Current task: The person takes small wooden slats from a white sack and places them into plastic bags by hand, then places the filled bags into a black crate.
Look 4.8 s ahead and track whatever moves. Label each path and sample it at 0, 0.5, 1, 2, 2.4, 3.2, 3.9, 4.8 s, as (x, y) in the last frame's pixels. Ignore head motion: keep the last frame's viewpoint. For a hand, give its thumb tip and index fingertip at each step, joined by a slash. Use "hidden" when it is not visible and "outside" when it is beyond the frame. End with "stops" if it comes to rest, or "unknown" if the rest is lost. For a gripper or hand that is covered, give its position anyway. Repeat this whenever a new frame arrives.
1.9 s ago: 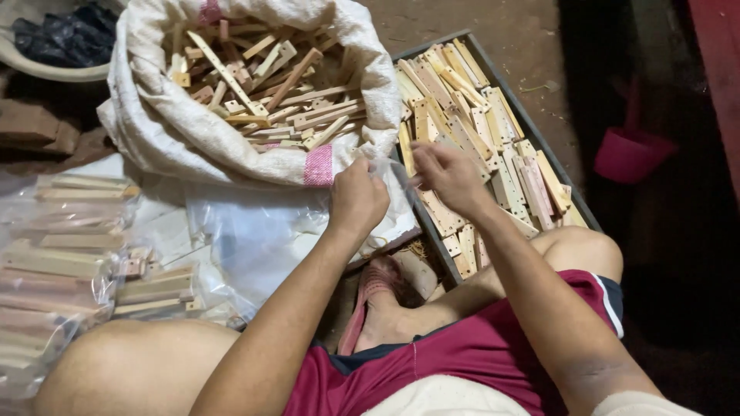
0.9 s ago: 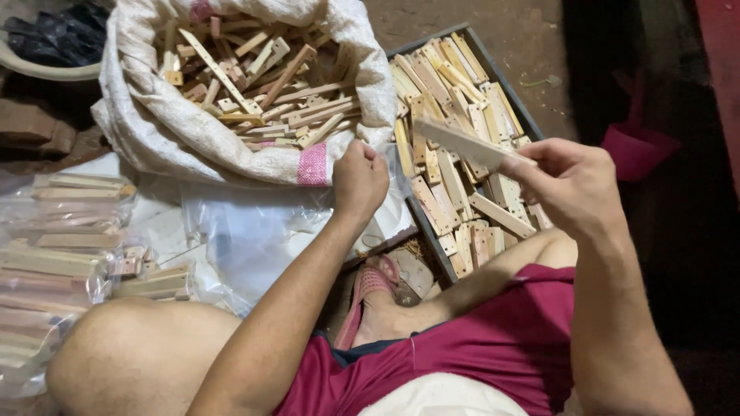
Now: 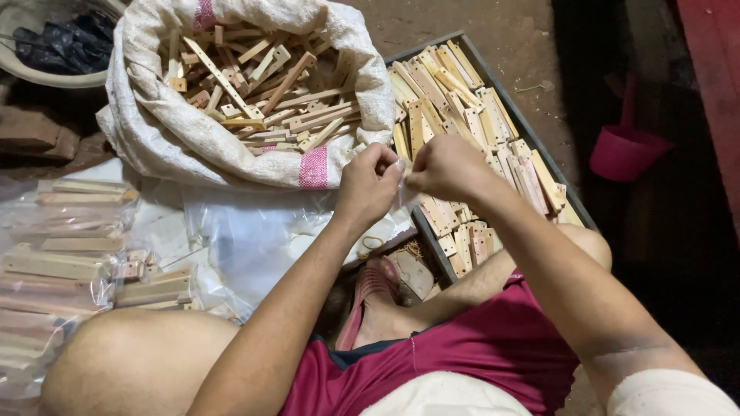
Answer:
clear plastic bag: (402, 191) (399, 182) (403, 164) (399, 204) (400, 203) (334, 201) (226, 192) (243, 198)
flat wooden slat with holes: (481, 213) (466, 209) (457, 207) (425, 195) (404, 187) hidden hidden hidden
left hand: (398, 167)/(399, 165) (387, 173)/(387, 174) (384, 161)/(381, 157) (393, 184)/(394, 182) (388, 192)/(389, 190) (317, 194)/(323, 186) (206, 201)/(216, 195) (218, 193)/(231, 191)
right hand: (409, 182)/(416, 184) (414, 163)/(413, 156) (449, 206)/(473, 202) (411, 193)/(412, 186) (397, 192)/(410, 175) (343, 179)/(337, 170) (268, 118)/(270, 110) (284, 102)/(294, 111)

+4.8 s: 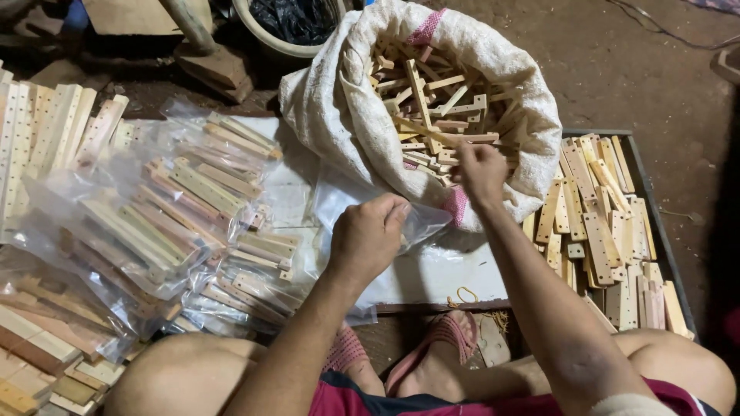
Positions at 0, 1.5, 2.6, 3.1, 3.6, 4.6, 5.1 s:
clear plastic bag: (419, 223) (439, 273) (442, 240) (434, 246) (437, 249) (438, 263) (439, 280)
long yellowish wooden slat: (434, 133) hidden (436, 251) (427, 253) hidden hidden hidden
long pale wooden slat with block ends: hidden hidden (466, 181) (484, 138) (537, 181) hidden hidden
left hand: (403, 210)/(409, 211) (436, 246)/(442, 247) (425, 241)/(430, 236) (417, 238)/(419, 236) (419, 237)/(417, 240) (427, 252)/(431, 250) (434, 333)/(414, 209)
right hand: (458, 143)/(458, 153) (442, 261)/(456, 262) (478, 189)/(468, 176) (507, 150)/(510, 155) (631, 163)/(617, 161) (451, 260)/(453, 257) (477, 238)/(482, 251)

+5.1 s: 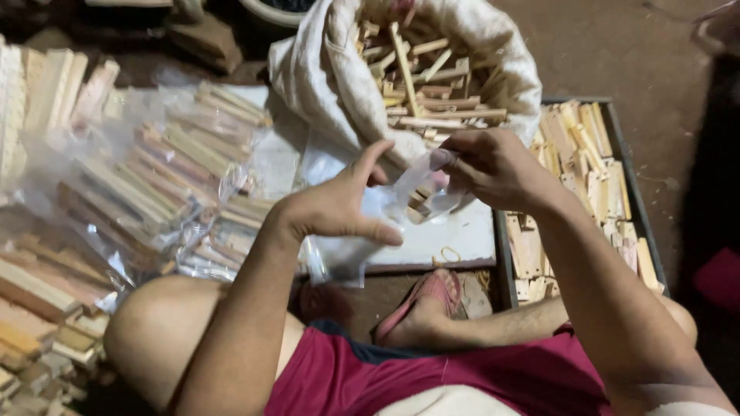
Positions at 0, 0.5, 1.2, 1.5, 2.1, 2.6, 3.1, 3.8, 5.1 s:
clear plastic bag: (407, 202) (408, 117) (428, 127) (433, 126) (485, 106) (480, 95) (482, 133) (407, 181) (286, 141)
long yellowish wooden slat: hidden (393, 124) (404, 126) (408, 117) (466, 103) (443, 115) (435, 138) hidden (271, 150)
long pale wooden slat with block ends: hidden hidden (422, 133) (430, 130) (488, 98) (470, 102) (445, 140) (410, 193) (293, 146)
left hand: (401, 242)/(386, 146) (429, 157)/(419, 158) (411, 137)/(409, 135) (416, 135)/(420, 135) (422, 207)/(425, 162) (437, 184)/(426, 164) (443, 180)/(442, 177) (402, 111)/(405, 124) (311, 158)/(301, 165)
right hand: (437, 160)/(444, 175) (454, 116)/(415, 120) (422, 179)/(419, 181) (428, 176)/(420, 174) (456, 135)/(456, 132) (441, 160)/(455, 135) (503, 103)/(485, 73) (410, 194)/(421, 130) (342, 194)/(340, 186)

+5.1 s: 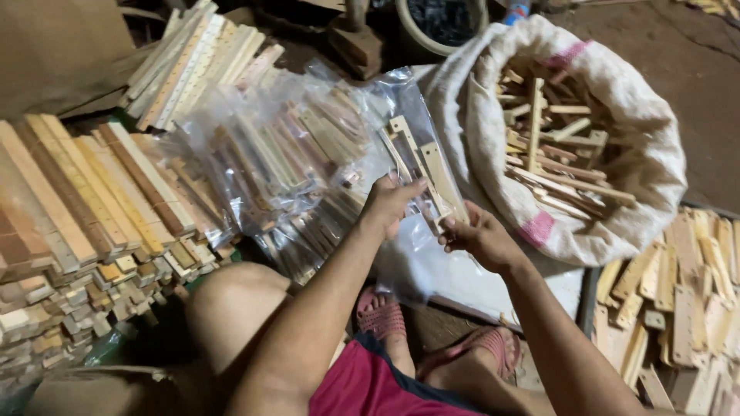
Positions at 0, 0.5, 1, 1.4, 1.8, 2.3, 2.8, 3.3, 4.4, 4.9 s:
clear plastic bag: (414, 156) (335, 118) (329, 109) (336, 109) stops
clear plastic bag: hidden hidden hidden (418, 230) (418, 230) (441, 231) (525, 232) (484, 194) (497, 243) (501, 248)
left hand: (430, 178)/(416, 181) (345, 137)/(328, 135) (342, 129)/(343, 129) (385, 106)/(393, 124) (448, 153)/(443, 159) (461, 179)/(451, 176) (557, 173)/(560, 180) (444, 130)/(433, 126) (529, 248)/(527, 245) (548, 250)/(536, 254)
right hand: (445, 220)/(443, 212) (356, 139)/(367, 139) (359, 113)/(381, 120) (432, 204)/(433, 194) (418, 265)/(449, 247) (486, 234)/(482, 231) (600, 211)/(572, 196) (601, 255)/(593, 263) (558, 233)/(541, 265) (562, 228)/(539, 264)

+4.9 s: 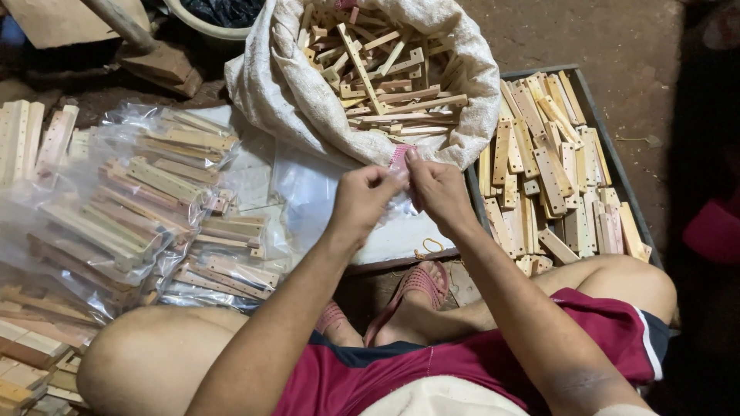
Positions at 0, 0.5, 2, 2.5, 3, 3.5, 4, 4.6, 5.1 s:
clear plastic bag: (399, 185) (401, 189) (369, 187) (432, 184) (446, 191) (458, 197) (463, 183) (462, 186) (467, 198)
flat tan wooden slat: hidden hidden hidden hidden hidden hidden hidden (519, 207) (510, 176)
left hand: (406, 178)/(402, 185) (392, 186)/(391, 197) (341, 167)/(337, 182) (431, 150)/(432, 144) (455, 153)/(454, 157) (473, 147)/(471, 154) (471, 141)/(471, 149) (469, 150)/(468, 155) (473, 156)/(473, 163)
right hand: (409, 153)/(408, 193) (397, 164)/(403, 183) (385, 138)/(388, 152) (495, 187)/(502, 185) (515, 176)/(520, 177) (531, 152)/(539, 146) (526, 155)/(521, 164) (542, 214)/(545, 216) (539, 170)/(542, 172)

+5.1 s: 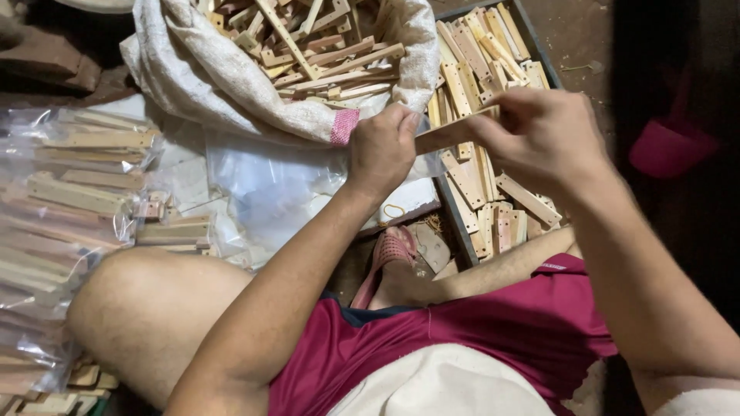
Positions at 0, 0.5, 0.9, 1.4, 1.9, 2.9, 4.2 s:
clear plastic bag: (421, 159) (421, 156) (388, 158) (311, 146) (313, 135) (337, 152) (365, 217)
long wooden slat with block end: hidden hidden hidden (347, 74) (368, 65) (356, 99) hidden
left hand: (411, 117)/(412, 125) (414, 122)/(416, 129) (385, 157)/(381, 143) (280, 128)/(289, 128) (285, 123)/(290, 126) (322, 134)/(324, 137) (356, 192)/(359, 190)
right hand: (479, 124)/(482, 125) (431, 151)/(428, 141) (397, 134)/(393, 120) (369, 75)/(365, 65) (350, 68)/(350, 68) (342, 134)/(344, 135) (334, 174)/(346, 191)

